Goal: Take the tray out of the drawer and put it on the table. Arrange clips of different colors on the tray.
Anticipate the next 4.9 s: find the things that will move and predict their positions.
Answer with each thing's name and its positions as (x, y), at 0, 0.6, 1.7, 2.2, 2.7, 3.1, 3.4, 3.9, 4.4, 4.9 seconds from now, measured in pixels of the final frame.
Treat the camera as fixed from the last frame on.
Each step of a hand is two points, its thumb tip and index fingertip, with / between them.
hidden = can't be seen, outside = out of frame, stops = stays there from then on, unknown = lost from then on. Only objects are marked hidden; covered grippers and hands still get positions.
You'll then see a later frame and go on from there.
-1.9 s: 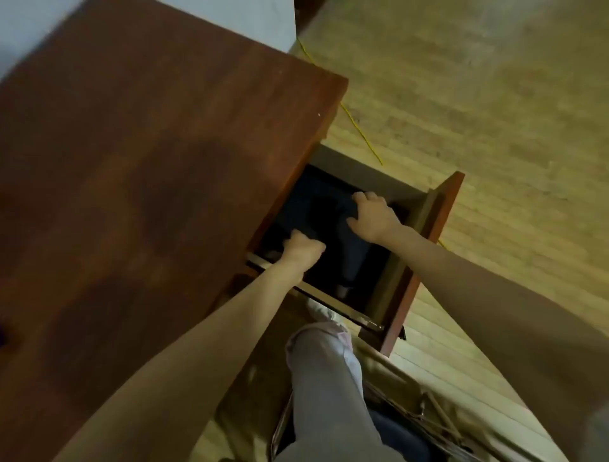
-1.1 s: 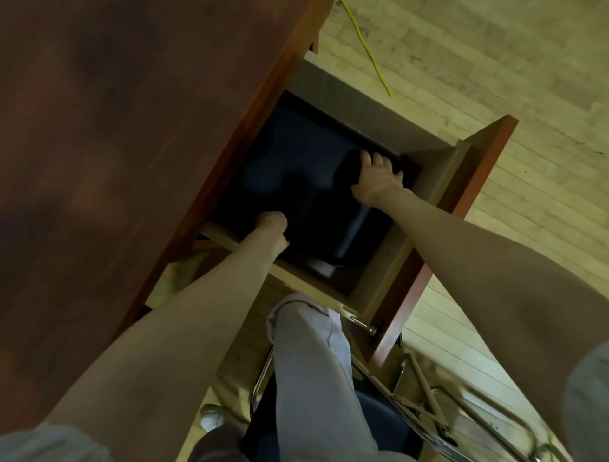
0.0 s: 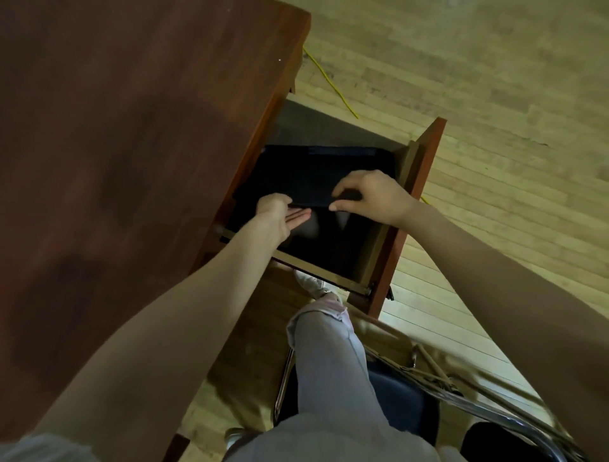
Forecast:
black plastic tray: (312, 178) (328, 175) (275, 186) outside outside outside outside outside outside outside
left hand: (292, 205)/(296, 204) (311, 223)/(317, 220) (264, 275)/(261, 255) (49, 423)/(48, 404) outside outside outside outside outside outside
right hand: (329, 207)/(334, 198) (422, 171)/(426, 127) (428, 222)/(450, 174) (155, 255)/(136, 212) (93, 342)/(69, 317) (86, 339)/(60, 316) (83, 337)/(51, 313) (18, 356)/(5, 319) outside outside

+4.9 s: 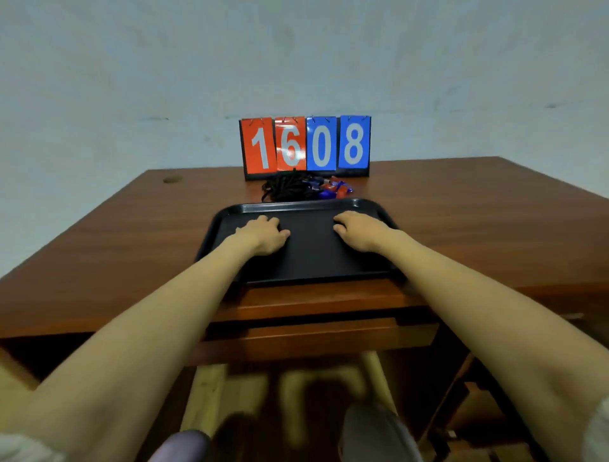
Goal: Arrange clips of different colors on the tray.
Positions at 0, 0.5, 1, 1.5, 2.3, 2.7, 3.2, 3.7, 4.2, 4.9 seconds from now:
blue whistle: (327, 194) (327, 194) (327, 194) (327, 185) (276, 174) (240, 201) (232, 219) (230, 222) (230, 224) (230, 227)
red whistle: (342, 191) (342, 191) (342, 191) (337, 186) (318, 176) (285, 196) (280, 200) (276, 200) (271, 201) (253, 211)
left hand: (287, 229)/(275, 223) (297, 199)/(296, 193) (277, 190)/(283, 186) (330, 194)/(325, 182) (278, 186)/(269, 183) (249, 208)/(249, 195) (249, 219)/(238, 217) (237, 220)/(235, 216) (241, 207)/(232, 215) (234, 206)/(229, 207)
right hand: (334, 224)/(335, 219) (327, 197)/(327, 189) (330, 193)/(327, 182) (332, 198)/(339, 189) (314, 177)/(315, 166) (282, 200)/(284, 190) (274, 203)/(277, 195) (271, 204)/(271, 194) (266, 204)/(265, 194) (247, 214)/(255, 204)

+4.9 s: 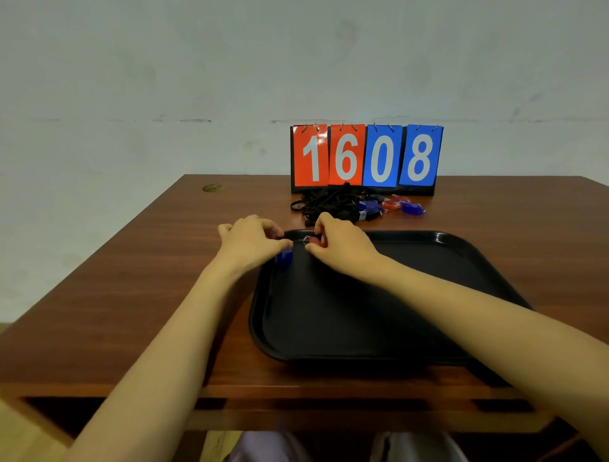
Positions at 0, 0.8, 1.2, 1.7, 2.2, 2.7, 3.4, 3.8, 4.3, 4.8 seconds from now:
blue whistle: (284, 256) (283, 242) (285, 241) (284, 246) stops
red whistle: (391, 205) (391, 205) (391, 205) (391, 205) (391, 205) (393, 211) (401, 193) (378, 204) (329, 226) (334, 233)
black whistle: hidden hidden hidden hidden hidden hidden (352, 206) (329, 215) (290, 220) (295, 220)
left hand: (292, 233)/(284, 232) (295, 238)/(283, 233) (298, 234)/(283, 231) (372, 211)/(364, 207) (385, 212)/(385, 203) (388, 208)/(392, 201) (357, 199)/(363, 195) (340, 223)/(338, 205) (300, 229)/(301, 209) (307, 228)/(306, 210)
right hand: (306, 243)/(315, 231) (298, 240)/(303, 230) (302, 229)/(305, 227) (403, 211)/(402, 211) (402, 209)/(393, 192) (392, 208)/(392, 198) (400, 197)/(393, 173) (370, 208)/(366, 195) (325, 237)/(311, 217) (330, 245)/(325, 221)

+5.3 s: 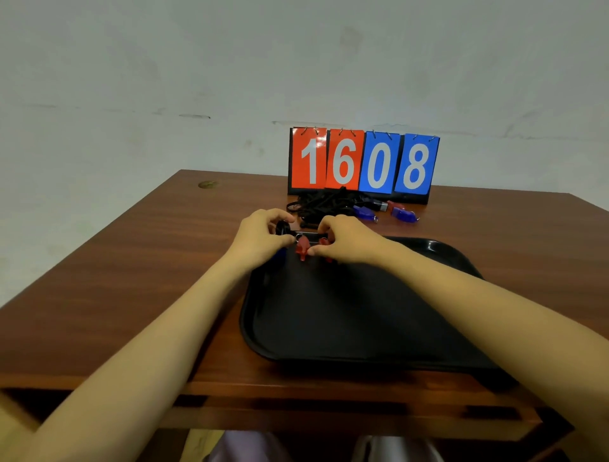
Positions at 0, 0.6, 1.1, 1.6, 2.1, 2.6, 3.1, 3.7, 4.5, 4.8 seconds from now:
red whistle: (303, 248) (303, 248) (303, 248) (303, 248) (303, 248) (303, 248) (303, 248) (303, 248) (303, 248) (318, 254)
red whistle: (324, 244) (321, 240) (320, 250) (340, 250) (345, 245) (348, 247) (346, 248) (343, 255) (337, 250) (335, 249)
black whistle: (283, 229) (287, 233) (291, 235) (317, 237) (321, 242) (309, 239) (303, 236) (345, 223) (357, 249) (356, 247)
left hand: (294, 236)/(295, 218) (298, 240)/(299, 220) (303, 243)/(304, 224) (327, 246)/(327, 227) (328, 249)/(329, 232) (318, 250)/(322, 232) (312, 244)/(315, 226) (352, 237)/(345, 202) (336, 234)/(343, 224) (326, 247)/(329, 241)
right hand: (307, 247)/(315, 230) (306, 239)/(311, 229) (325, 248)/(313, 236) (344, 253)/(328, 236) (332, 252)/(329, 234) (334, 257)/(325, 230) (342, 260)/(323, 232) (348, 248)/(338, 208) (355, 262)/(353, 242) (348, 255)/(350, 242)

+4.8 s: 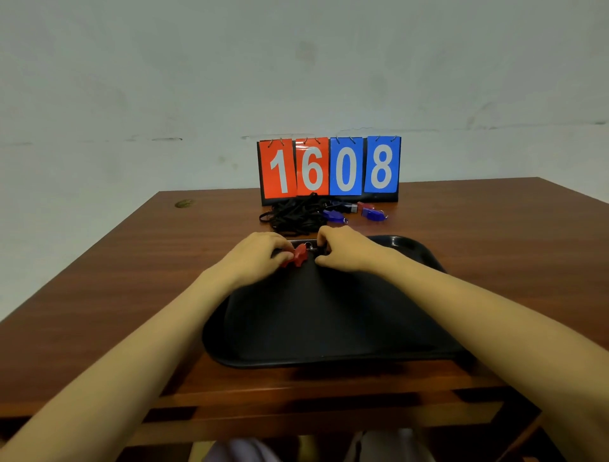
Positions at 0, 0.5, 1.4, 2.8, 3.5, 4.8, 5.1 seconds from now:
red whistle: (286, 261) (265, 255) (269, 259) hidden (269, 254) stops
red whistle: (300, 254) (288, 254) (282, 255) hidden (283, 255) hidden hidden
black whistle: (321, 251) (321, 252) (320, 254) (298, 259) stops
blue whistle: (334, 217) (334, 217) (334, 217) (344, 219) (346, 215) (318, 259) (313, 255)
blue whistle: (374, 215) (374, 215) (374, 215) (370, 211) (364, 202) (341, 254) (330, 253)
left hand: (291, 253)/(295, 247) (270, 259)/(273, 238) (290, 262)/(290, 239) (341, 215)/(343, 212) (353, 196)/(352, 192) (320, 265)/(327, 248) (316, 260)/(322, 234)
right hand: (314, 259)/(317, 246) (280, 266)/(279, 244) (315, 269)/(306, 243) (372, 214)/(369, 202) (367, 207)/(362, 194) (341, 266)/(329, 241) (328, 263)/(321, 241)

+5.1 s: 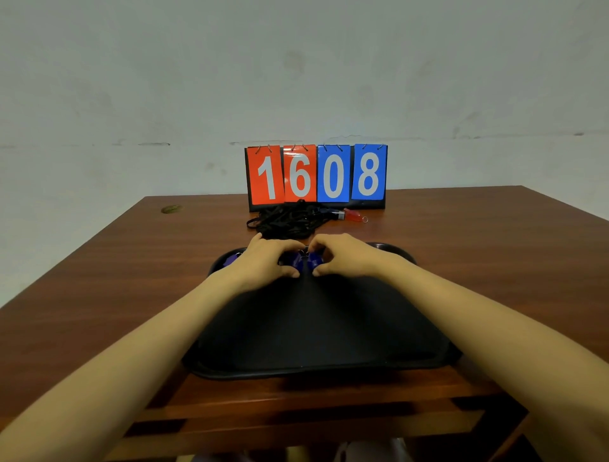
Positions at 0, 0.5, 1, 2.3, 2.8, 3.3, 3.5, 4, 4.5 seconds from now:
red whistle: (353, 217) (353, 217) (353, 217) (366, 219) (384, 203) (363, 245) (356, 259) (344, 261) (346, 258)
black whistle: hidden hidden hidden (333, 200) (347, 209) (331, 223) (327, 230) (323, 233) (323, 241)
left hand: (300, 268)/(306, 241) (306, 270)/(307, 245) (310, 268)/(311, 241) (333, 199)/(338, 184) (356, 203)/(348, 196) (330, 223)/(322, 215) (324, 229)/(320, 215) (327, 232)/(324, 216) (336, 242)/(326, 228)
right hand: (312, 271)/(306, 249) (314, 270)/(310, 250) (323, 268)/(314, 245) (369, 219)/(365, 203) (380, 213)/(380, 200) (367, 241)/(359, 232) (355, 264)/(348, 249) (344, 270)/(337, 253) (341, 269)/(337, 249)

